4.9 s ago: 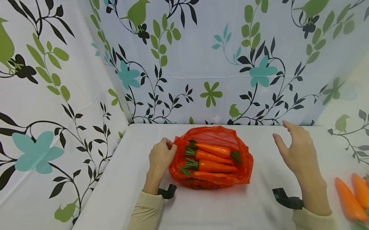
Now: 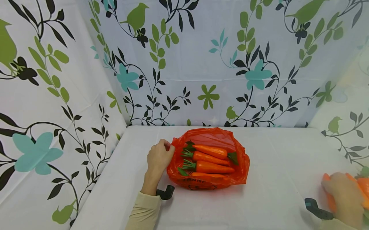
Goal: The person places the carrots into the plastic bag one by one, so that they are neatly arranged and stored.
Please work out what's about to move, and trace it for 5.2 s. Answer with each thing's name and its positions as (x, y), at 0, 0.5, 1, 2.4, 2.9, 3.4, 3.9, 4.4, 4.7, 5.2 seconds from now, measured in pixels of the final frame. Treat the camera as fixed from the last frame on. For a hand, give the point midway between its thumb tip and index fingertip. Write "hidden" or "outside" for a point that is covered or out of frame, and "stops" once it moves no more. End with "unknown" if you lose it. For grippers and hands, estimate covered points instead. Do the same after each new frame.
orange carrot with green leaves: hidden hidden (320, 182) (302, 166) (296, 161) (292, 158) (287, 153) (284, 151) (281, 149) (278, 147)

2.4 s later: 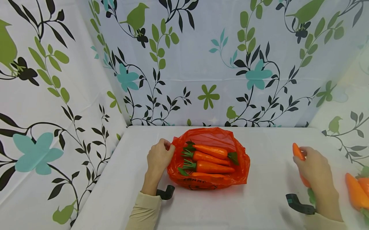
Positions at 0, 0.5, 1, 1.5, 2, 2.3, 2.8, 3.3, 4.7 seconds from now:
orange carrot with green leaves: (302, 166) (296, 161) (293, 158) (287, 153) (284, 151) (281, 149) (278, 147) (274, 146) (242, 142)
right hand: (295, 154) (289, 150) (284, 147) (278, 145) (274, 143) (272, 142) (269, 140) (264, 139) (231, 139)

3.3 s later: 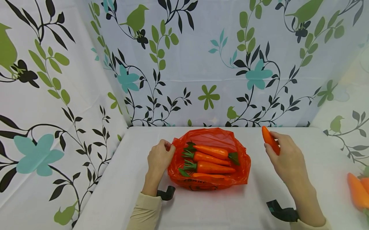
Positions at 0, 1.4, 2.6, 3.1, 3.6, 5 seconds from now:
orange carrot with green leaves: (274, 146) (242, 142) (213, 150) (204, 154) (199, 157) (209, 154)
right hand: (265, 139) (231, 139) (200, 149) (191, 155) (185, 160) (195, 156)

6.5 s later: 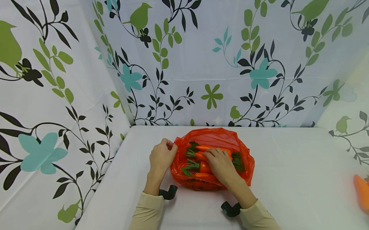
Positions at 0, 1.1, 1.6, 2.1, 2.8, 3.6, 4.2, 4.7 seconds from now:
right hand: (202, 157) (203, 155) (209, 149) (215, 144) (221, 142) (232, 138) (240, 136) (246, 135)

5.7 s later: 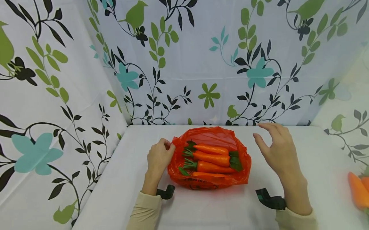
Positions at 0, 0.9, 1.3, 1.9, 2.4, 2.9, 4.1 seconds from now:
right hand: (254, 131) (275, 131) (285, 132) (302, 132) (318, 136) (332, 142) (349, 156)

